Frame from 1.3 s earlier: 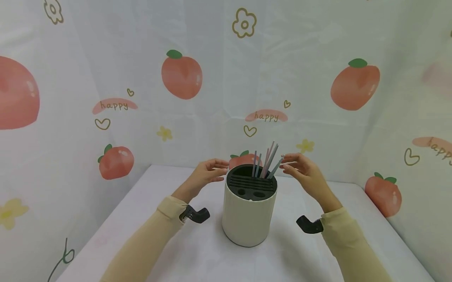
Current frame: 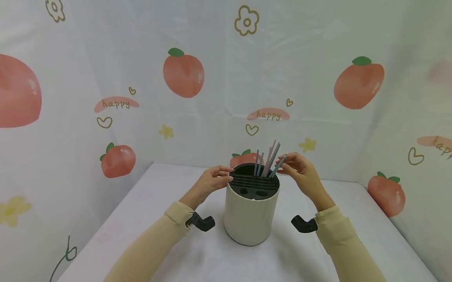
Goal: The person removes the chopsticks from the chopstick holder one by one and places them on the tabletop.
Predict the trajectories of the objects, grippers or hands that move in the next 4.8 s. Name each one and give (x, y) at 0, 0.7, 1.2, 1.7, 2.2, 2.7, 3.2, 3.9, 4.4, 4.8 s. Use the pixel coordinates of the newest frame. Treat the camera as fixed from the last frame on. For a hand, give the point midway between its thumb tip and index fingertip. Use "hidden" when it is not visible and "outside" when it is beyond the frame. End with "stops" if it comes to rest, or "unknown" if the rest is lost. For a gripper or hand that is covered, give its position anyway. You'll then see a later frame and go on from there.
light green chopstick: (273, 159) (304, 131) (307, 180) (285, 230) (281, 238) stops
right hand: (281, 164) (323, 103) (317, 146) (286, 198) (281, 210) (278, 212) (279, 213) (292, 165) (280, 171) (278, 172)

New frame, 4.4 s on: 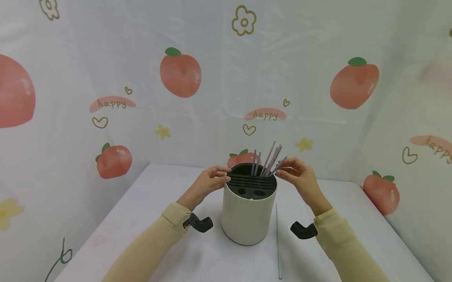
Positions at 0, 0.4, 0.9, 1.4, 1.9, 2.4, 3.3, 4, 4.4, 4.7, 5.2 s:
light blue chopstick: (276, 168) (277, 167) (279, 161) (326, 134) (304, 213) (294, 241) stops
right hand: (277, 171) (275, 172) (281, 160) (342, 112) (303, 185) (290, 216) (288, 221) (291, 204) (293, 164) (284, 160) (277, 162)

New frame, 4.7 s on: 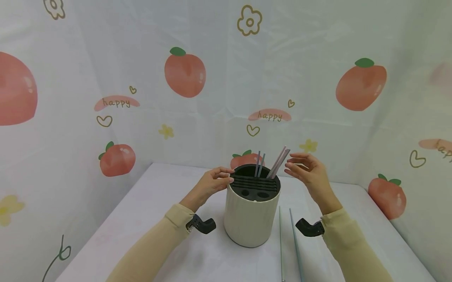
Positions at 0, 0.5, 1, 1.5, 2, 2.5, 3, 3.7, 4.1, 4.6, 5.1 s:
light purple chopstick: (280, 164) (280, 164) (280, 163) (305, 140) (331, 171) (316, 235) (311, 245) stops
right hand: (289, 162) (281, 164) (281, 163) (320, 124) (342, 144) (313, 205) (305, 222) (303, 224) (303, 223) (304, 215) (303, 160)

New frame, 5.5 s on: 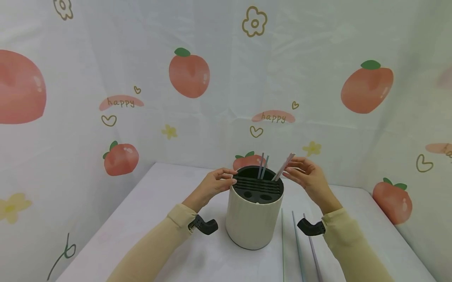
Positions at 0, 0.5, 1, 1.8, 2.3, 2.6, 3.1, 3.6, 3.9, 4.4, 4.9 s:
pink chopstick: (282, 168) (283, 167) (300, 149) (334, 217) (330, 245) (329, 250) stops
right hand: (288, 166) (284, 170) (313, 137) (333, 187) (325, 225) (323, 230) (322, 231) (321, 231) (323, 225) (311, 168) (289, 168)

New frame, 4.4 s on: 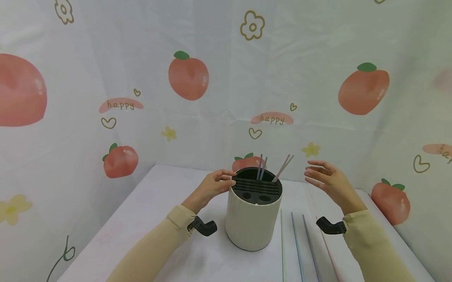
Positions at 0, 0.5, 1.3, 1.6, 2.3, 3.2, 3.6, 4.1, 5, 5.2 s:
light green chopstick: (282, 169) (282, 169) (289, 157) (324, 132) (301, 222) (292, 247) stops
right hand: (309, 169) (287, 169) (294, 151) (338, 120) (299, 193) (289, 224) (289, 225) (289, 226) (294, 172) (289, 165)

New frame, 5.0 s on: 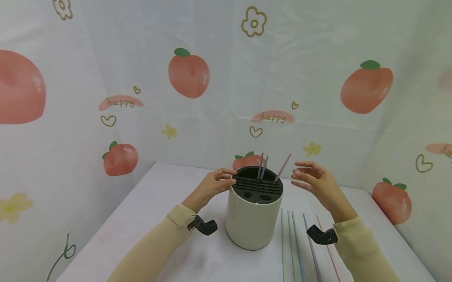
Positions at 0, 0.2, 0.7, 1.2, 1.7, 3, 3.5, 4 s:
pink chopstick: (282, 168) (282, 168) (283, 167) (285, 164) (327, 141) (337, 248) stops
right hand: (295, 171) (290, 164) (282, 172) (285, 165) (341, 124) (330, 231) (328, 233) (327, 224)

